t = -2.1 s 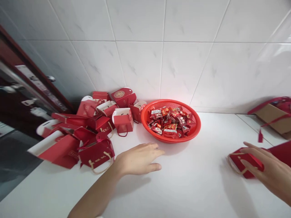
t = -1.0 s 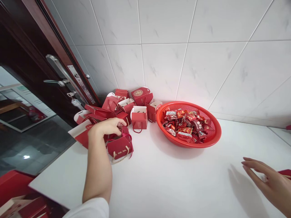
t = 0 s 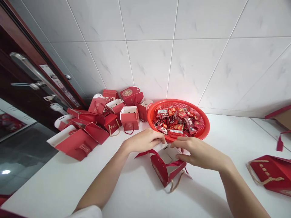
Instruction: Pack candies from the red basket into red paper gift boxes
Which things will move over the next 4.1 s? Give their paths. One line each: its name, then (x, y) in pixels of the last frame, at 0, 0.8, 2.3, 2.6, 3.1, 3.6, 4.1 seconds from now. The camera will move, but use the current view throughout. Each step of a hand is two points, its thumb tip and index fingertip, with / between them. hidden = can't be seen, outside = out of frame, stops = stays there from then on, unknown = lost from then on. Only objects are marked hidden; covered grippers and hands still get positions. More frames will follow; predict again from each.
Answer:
red gift box with ribbon: (168, 165) (170, 167) (174, 173) (159, 169) (160, 161) stops
left hand: (161, 141)/(165, 147) (171, 159)/(162, 153) (165, 178)/(171, 149) (151, 175)/(157, 150) (155, 169)/(162, 144) (157, 149)/(158, 143) (161, 119)/(162, 119)
right hand: (177, 152)/(171, 154) (186, 159)/(176, 167) (186, 189)/(174, 164) (173, 189)/(164, 162) (182, 169)/(171, 151) (185, 128)/(183, 128) (182, 130)/(179, 128)

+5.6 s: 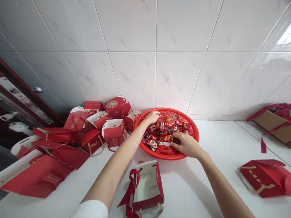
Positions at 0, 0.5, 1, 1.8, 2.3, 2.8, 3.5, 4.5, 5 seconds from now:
small orange-red candy: hidden (163, 121) (170, 123) (175, 128) (179, 125) (176, 128) stops
dark red candy packet with white circle: (152, 144) (152, 144) (152, 144) (152, 144) (154, 145) (163, 131) (169, 129) stops
left hand: (160, 116)/(162, 114) (161, 122)/(163, 121) (169, 122)/(168, 120) (153, 134)/(153, 137) (152, 149)/(156, 140) (163, 134)/(163, 128) (154, 125)/(155, 125) (144, 131)/(151, 129) (146, 130)/(151, 128)
right hand: (171, 142)/(170, 140) (171, 142)/(170, 141) (171, 132)/(169, 130) (172, 130)/(176, 132) (177, 127)/(180, 128) (174, 129)/(175, 129) stops

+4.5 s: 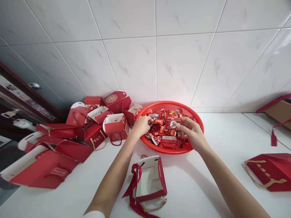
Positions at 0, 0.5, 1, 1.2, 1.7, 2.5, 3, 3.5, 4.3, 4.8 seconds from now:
dark red candy packet with white circle: (172, 124) (172, 125) (172, 124) (172, 124) (172, 124) (175, 122) (175, 122) (175, 122) (174, 123) (177, 119)
red candy packet with white lettering: hidden hidden hidden (159, 133) (161, 131) (167, 125) (167, 124) (170, 127) (170, 129) (171, 131)
left hand: (145, 125)/(153, 123) (148, 124)/(153, 122) (155, 119)/(159, 119) (154, 120)/(159, 119) (158, 136)/(162, 132) (170, 130)/(170, 117) (172, 128)/(170, 116) (173, 123)/(172, 121) (171, 126)/(169, 120) (170, 132)/(170, 120)
right hand: (175, 124)/(178, 124) (175, 124)/(178, 125) (175, 124)/(178, 125) (175, 124)/(178, 124) (175, 124)/(178, 124) (177, 122)/(180, 119) (176, 123)/(175, 120) (174, 126)/(176, 120) (174, 127)/(176, 120) (179, 120)/(178, 118)

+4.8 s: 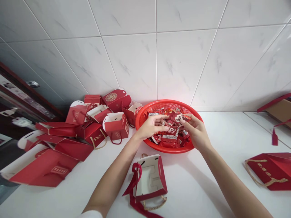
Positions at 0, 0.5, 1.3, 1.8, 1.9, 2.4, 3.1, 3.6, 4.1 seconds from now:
small orange-red candy: hidden hidden hidden (183, 119) (184, 119) (185, 121) (191, 118) (193, 117) (194, 118)
dark red candy packet with white circle: (178, 118) (174, 122) (174, 121) (168, 114) (168, 114) (173, 117) (181, 113) (182, 112) (184, 112)
red candy packet with white lettering: (172, 130) (172, 130) (172, 129) (166, 122) (167, 122) (171, 126) (178, 121) (179, 120) (181, 119)
red snack packet with white label: (170, 140) (170, 140) (170, 140) (170, 140) (170, 140) (170, 140) (170, 140) (173, 138) (154, 114)
left hand: (171, 131)/(171, 119) (173, 132)/(171, 121) (172, 123)/(169, 126) (166, 116)/(164, 118) (166, 116)/(164, 118) (169, 118)/(167, 121) (164, 138)/(164, 137) (172, 146)/(175, 131) (150, 117)/(151, 110)
right hand: (179, 119)/(179, 117) (177, 122)/(176, 120) (177, 122)/(177, 121) (180, 119)/(178, 117) (180, 119)/(179, 117) (177, 122)/(178, 120) (183, 118)/(187, 115) (185, 117)/(189, 115) (186, 117)/(191, 115)

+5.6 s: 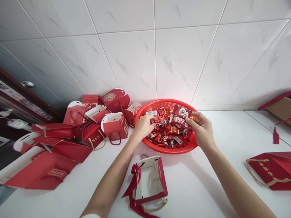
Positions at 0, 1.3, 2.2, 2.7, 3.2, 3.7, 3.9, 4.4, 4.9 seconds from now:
small orange-red candy: (193, 117) (192, 118) (192, 118) (193, 118) (192, 118) (190, 119) (190, 119) (190, 120) (183, 125)
dark red candy packet with white circle: (181, 112) (180, 112) (181, 112) (181, 112) (181, 112) (178, 114) (178, 114) (178, 114) (172, 120)
red candy packet with white lettering: (179, 121) (178, 121) (179, 121) (179, 121) (178, 121) (176, 123) (176, 123) (176, 124) (170, 129)
small pink wrapped candy: hidden hidden hidden hidden (161, 122) (160, 121) (161, 123) (154, 121) hidden
left hand: (153, 124)/(157, 121) (162, 131)/(162, 128) (166, 144)/(168, 143) unknown
right hand: (185, 117)/(188, 115) (184, 118)/(188, 115) (185, 117)/(188, 115) (185, 117)/(188, 115) (184, 118)/(188, 115) (182, 119)/(186, 117) (182, 120)/(186, 117) (182, 120)/(186, 117) (176, 125)/(180, 122)

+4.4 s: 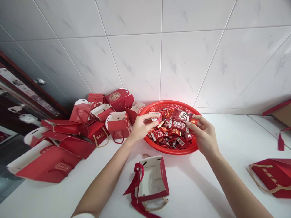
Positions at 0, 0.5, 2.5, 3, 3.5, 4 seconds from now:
red gift box with ribbon: (152, 179) (152, 179) hidden (156, 182) (163, 188) (165, 192)
small orange-red candy: (194, 122) (187, 126) (179, 162) (181, 169) hidden hidden
dark red candy packet with white circle: (182, 116) (175, 121) (162, 164) (164, 162) (162, 164) (161, 168)
red candy packet with white lettering: (179, 125) (173, 130) (167, 174) (170, 170) (168, 171) (168, 177)
left hand: (161, 123)/(161, 118) (170, 125)/(164, 135) unknown
right hand: (186, 122)/(189, 119) (179, 126)/(183, 124) (170, 161)/(170, 170) (179, 160)/(171, 165) (180, 164)/(174, 171) (180, 171)/(172, 174)

